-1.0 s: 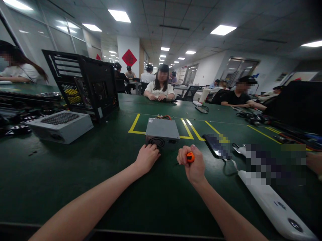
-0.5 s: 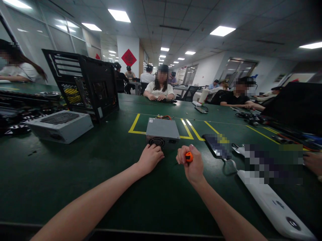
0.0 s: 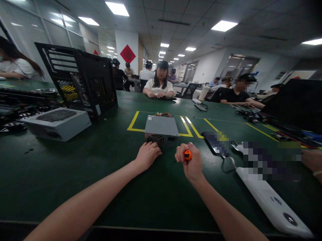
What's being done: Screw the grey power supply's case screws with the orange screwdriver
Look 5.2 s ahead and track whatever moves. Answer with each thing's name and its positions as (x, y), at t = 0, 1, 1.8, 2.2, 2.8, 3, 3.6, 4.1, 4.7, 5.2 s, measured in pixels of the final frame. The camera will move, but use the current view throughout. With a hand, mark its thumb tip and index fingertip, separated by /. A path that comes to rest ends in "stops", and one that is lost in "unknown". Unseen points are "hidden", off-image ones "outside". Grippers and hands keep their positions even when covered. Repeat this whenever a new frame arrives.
orange and black screwdriver: (187, 155) (180, 183) (173, 182) (171, 182) (170, 173) (168, 170) (167, 167) (168, 173) (170, 180) (168, 177)
small metal screw: hidden (168, 156) (167, 159) (168, 156) (170, 142) (168, 141) (167, 137) (167, 142) (166, 149) (165, 147)
left hand: (161, 153)/(160, 153) (167, 153)/(167, 158) (168, 154)/(168, 160) (166, 150)/(171, 156) (163, 149)/(169, 154) (163, 149)/(169, 153) (163, 149)/(169, 153) (162, 143)/(169, 145) (166, 145)/(167, 150) (167, 145)/(166, 149)
right hand: (188, 143)/(183, 161) (175, 224)/(184, 234) (173, 218)/(172, 221) (170, 211)/(168, 213) (163, 193)/(166, 186) (160, 188)/(165, 181) (159, 183)/(164, 176) (161, 194)/(165, 185) (161, 223)/(166, 200) (158, 216)/(163, 193)

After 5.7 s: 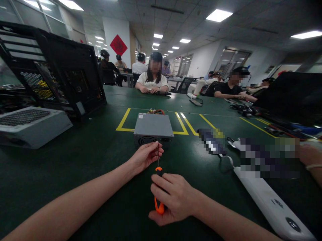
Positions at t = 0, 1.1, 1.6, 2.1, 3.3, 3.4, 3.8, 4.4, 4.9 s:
orange and black screwdriver: (159, 181) (164, 171) (164, 169) (170, 165) (174, 161) (174, 161) (169, 163) stops
left hand: (158, 143)/(161, 146) (158, 144)/(164, 143) (158, 144)/(164, 142) (157, 145)/(161, 144) (157, 142)/(164, 133) stops
right hand: (148, 217)/(152, 192) (158, 193)/(157, 180) (161, 188)/(157, 176) (167, 173)/(168, 170) (171, 167)/(169, 165) (173, 165)/(173, 162) (167, 174)/(166, 166) (169, 172)/(170, 173) (166, 173)/(166, 169)

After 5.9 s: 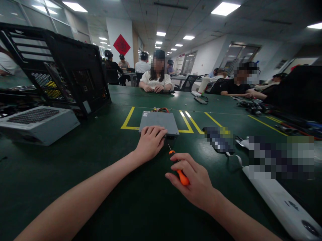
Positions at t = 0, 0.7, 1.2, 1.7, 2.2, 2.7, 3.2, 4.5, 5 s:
orange and black screwdriver: (176, 163) (179, 161) (181, 155) (183, 152) (184, 152) (182, 155) (182, 153) (177, 159) (183, 162)
left hand: (164, 139)/(168, 132) (164, 138)/(168, 132) (164, 138)/(168, 132) (164, 138)/(168, 132) (163, 138)/(168, 132) (164, 138)/(168, 132) (164, 138)/(168, 132) (163, 138)/(168, 132) (141, 143)/(149, 127)
right hand: (170, 174)/(173, 172) (175, 167)/(181, 164) (181, 164)/(174, 160) (183, 162)/(177, 157) (184, 161)/(178, 154) (182, 163)/(175, 159) (183, 163)/(177, 155) (178, 168)/(173, 164) (179, 165)/(179, 161)

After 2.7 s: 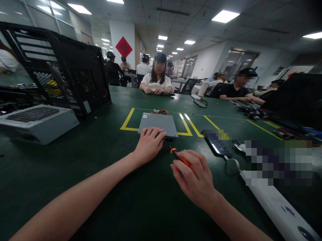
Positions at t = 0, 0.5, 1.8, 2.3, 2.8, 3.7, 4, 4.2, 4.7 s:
orange and black screwdriver: (180, 157) (180, 156) (175, 162) (181, 164) (183, 159) (177, 166) stops
left hand: (162, 140)/(167, 134) (162, 140)/(167, 134) (161, 140)/(167, 134) (140, 144)/(148, 128) (161, 141)/(166, 129) stops
right hand: (179, 166)/(173, 162) (181, 165)/(175, 158) (175, 170)/(170, 166) (176, 168)/(176, 164) (182, 169)/(180, 166) (172, 175)/(170, 166) (172, 174)/(171, 168) (172, 173)/(174, 166) (173, 176)/(171, 170)

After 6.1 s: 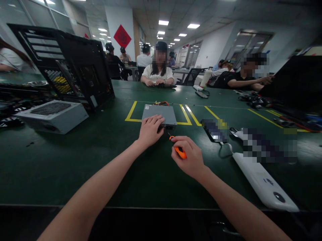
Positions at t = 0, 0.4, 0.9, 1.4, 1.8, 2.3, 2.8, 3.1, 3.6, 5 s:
orange and black screwdriver: (176, 145) (177, 145) (177, 146) (178, 145) (177, 145) (177, 145) (192, 140) (192, 143) (191, 144) (186, 150)
right hand: (174, 149)/(174, 148) (173, 150)/(174, 149) (172, 150)/(171, 148) (174, 149)/(177, 144) (173, 150)/(176, 146) (171, 150)/(173, 152) (198, 142)/(189, 144) (200, 135)/(190, 144) (197, 135)/(189, 145) (195, 145)/(186, 153)

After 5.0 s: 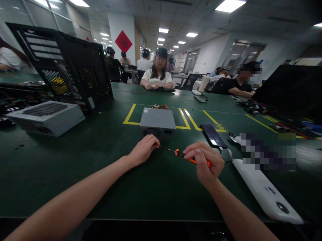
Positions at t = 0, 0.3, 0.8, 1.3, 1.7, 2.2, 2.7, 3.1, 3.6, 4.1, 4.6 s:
orange and black screwdriver: (186, 156) (178, 171) (196, 152) (190, 148) (185, 162) (171, 167) (168, 169) (168, 169) (185, 158) (185, 157) (183, 155)
small metal screw: hidden hidden hidden hidden hidden (155, 144) (156, 144) (156, 146) (174, 135) stops
left hand: (156, 145)/(159, 146) (158, 146)/(159, 147) (157, 143)/(156, 142) (156, 140)/(156, 139) (154, 139)/(155, 137) (154, 137)/(153, 140) (157, 139)/(154, 143) (157, 139)/(159, 140) (155, 139)/(159, 139) (156, 142)/(159, 141) (156, 142)/(160, 141)
right hand: (196, 151)/(186, 160) (190, 147)/(185, 155) (203, 140)/(204, 144) (181, 143)/(184, 142) (185, 168)/(180, 164) (171, 177)/(166, 173) (167, 179)/(164, 176) (166, 178)/(163, 174) (183, 163)/(179, 160) (183, 162)/(178, 159) (180, 160)/(178, 153)

